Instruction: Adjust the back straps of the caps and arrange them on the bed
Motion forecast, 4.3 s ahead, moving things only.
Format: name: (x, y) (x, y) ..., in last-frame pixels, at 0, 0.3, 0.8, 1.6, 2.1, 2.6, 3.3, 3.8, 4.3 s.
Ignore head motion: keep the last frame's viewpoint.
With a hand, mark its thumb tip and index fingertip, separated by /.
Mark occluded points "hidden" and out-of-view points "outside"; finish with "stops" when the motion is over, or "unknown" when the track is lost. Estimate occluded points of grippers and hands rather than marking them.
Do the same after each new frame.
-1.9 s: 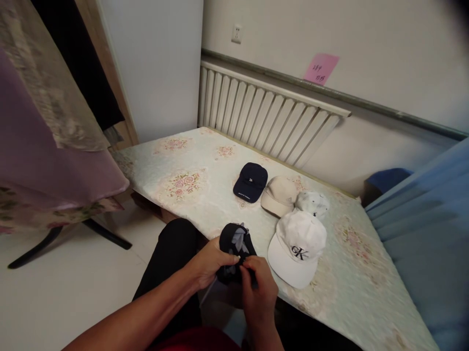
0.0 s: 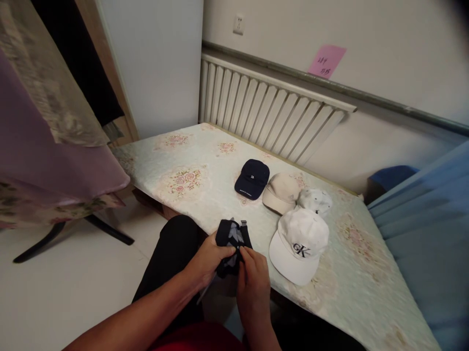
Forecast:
gray baseball cap: (232, 248) (233, 258) (244, 259) (238, 273) (238, 275) (243, 275) (251, 258) (253, 248) (252, 250)
left hand: (239, 250)/(237, 237) (238, 236)/(244, 243) (244, 246)/(250, 245) (228, 243)/(233, 239) (227, 244)/(231, 237) (236, 248)/(239, 245) (243, 235)/(237, 236) (243, 224)/(238, 226) (241, 226)/(239, 224)
right hand: (245, 264)/(239, 249) (247, 261)/(242, 244) (251, 255)/(247, 246) (259, 257)/(253, 252) (263, 258)/(254, 253) (267, 259)/(259, 255) unknown

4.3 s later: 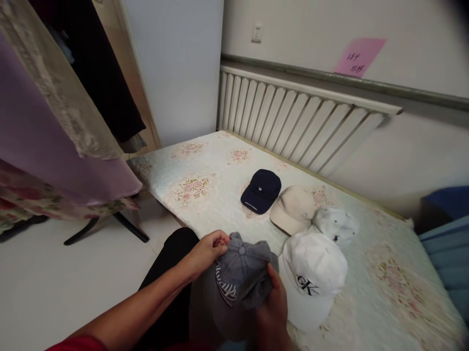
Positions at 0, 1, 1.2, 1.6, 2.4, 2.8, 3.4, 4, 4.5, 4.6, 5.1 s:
gray baseball cap: (239, 278) (227, 278) (226, 279) (232, 283) (217, 278) (218, 280) (219, 279) (218, 281) (220, 281) (219, 281) (226, 278)
left hand: (230, 249)/(229, 246) (217, 249)/(217, 247) (214, 248)/(215, 246) (210, 234)/(215, 239) (201, 253)/(214, 258) (203, 233)/(214, 237) (205, 238)/(218, 236) (208, 245)/(219, 240) (216, 253)/(226, 254) (217, 252)/(225, 254) (210, 240)/(216, 236)
right hand: (261, 268)/(259, 261) (256, 261)/(244, 253) (255, 262)/(244, 255) (263, 262)/(252, 254) (265, 254)/(258, 250) (266, 253)/(258, 250) (270, 255)/(260, 250) (250, 261)/(247, 253) (257, 264)/(249, 257) (256, 264)/(247, 257) (249, 260)/(239, 252)

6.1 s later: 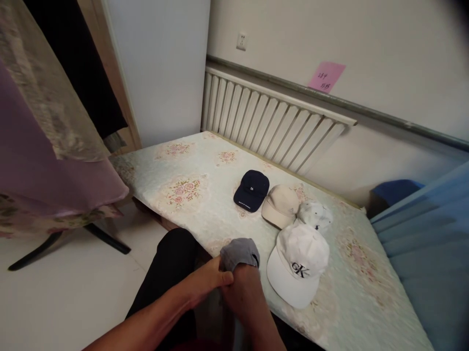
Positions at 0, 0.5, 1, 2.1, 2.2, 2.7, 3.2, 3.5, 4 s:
gray baseball cap: (239, 258) (233, 268) (229, 269) (224, 272) (223, 275) (231, 278) (232, 279) (229, 275) (229, 271)
left hand: (237, 279)/(244, 258) (239, 272)/(245, 266) (226, 250)/(235, 258) (231, 266)/(234, 257) (233, 269)/(235, 258) (233, 268)/(237, 257) (232, 268)/(237, 254) (228, 264)/(232, 255) (226, 260)/(229, 254)
right hand: (223, 271)/(218, 257) (235, 256)/(238, 267) (248, 254)/(247, 252) (241, 264)/(241, 250) (242, 265)/(240, 251) (256, 253)/(255, 257) (258, 254)/(256, 255) (270, 257)/(260, 251) (253, 274)/(250, 257)

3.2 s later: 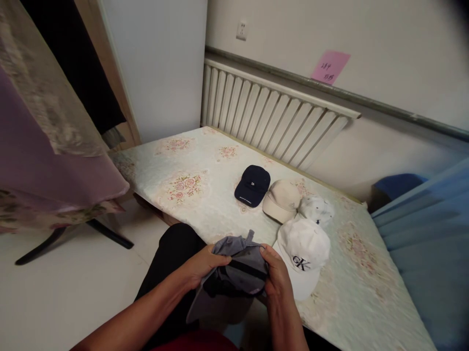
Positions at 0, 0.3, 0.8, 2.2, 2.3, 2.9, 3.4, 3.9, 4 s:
left hand: (233, 261)/(239, 248) (230, 257)/(234, 249) (227, 254)/(231, 248) (225, 251)/(226, 241) (224, 249)/(223, 237) (219, 251)/(223, 236) (214, 247)/(216, 227) (208, 234)/(213, 236) (210, 234)/(213, 236)
right hand: (259, 248)/(258, 249) (272, 251)/(261, 245) (255, 268)/(251, 251) (247, 267)/(246, 256) (247, 267)/(246, 256) (246, 265)/(247, 255) (248, 264)/(248, 255) (254, 262)/(255, 254) (254, 261)/(255, 252)

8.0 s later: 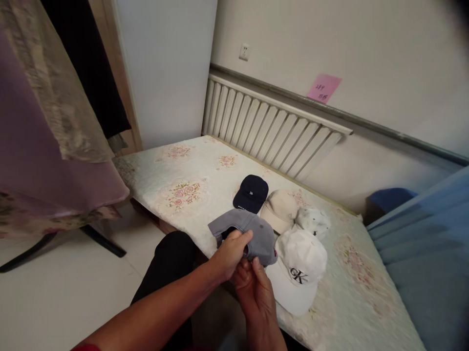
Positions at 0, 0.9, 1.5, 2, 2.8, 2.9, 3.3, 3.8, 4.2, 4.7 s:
left hand: (252, 231)/(248, 243) (213, 240)/(209, 235) (225, 237)/(222, 243) (244, 251)/(239, 244) (252, 252)/(247, 248) (252, 253)/(248, 249) (254, 254)/(249, 250) (255, 256)/(250, 254) (255, 259)/(250, 257) (257, 259)/(251, 259)
right hand: (253, 258)/(251, 262) (259, 248)/(262, 262) (260, 250)/(263, 263) (261, 251)/(262, 265) (261, 252)/(258, 264) (261, 252)/(258, 264) (261, 252)/(260, 267) (262, 251)/(258, 267) (261, 252)/(259, 263) (261, 251)/(258, 256)

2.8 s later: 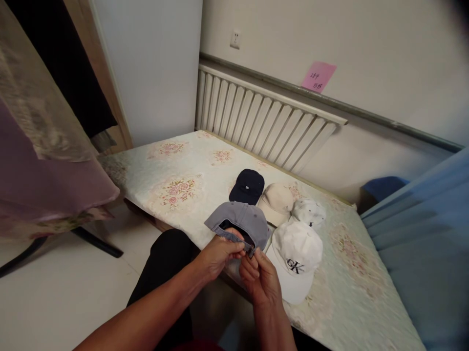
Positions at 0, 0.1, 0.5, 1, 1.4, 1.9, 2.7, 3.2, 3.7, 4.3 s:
left hand: (247, 247)/(243, 243) (248, 248)/(243, 245) (249, 249)/(245, 245) (251, 251)/(246, 249) (251, 254)/(246, 252) (253, 253)/(247, 254) (250, 248)/(245, 246) (250, 249)/(245, 246) (252, 251)/(248, 244) (251, 255)/(253, 243)
right hand: (257, 247)/(254, 258) (257, 247)/(254, 258) (257, 247)/(257, 261) (258, 246)/(255, 261) (257, 246)/(256, 257) (257, 246)/(254, 250) (258, 248)/(265, 253) (253, 252)/(254, 251) (254, 252)/(258, 258) (262, 251)/(256, 243)

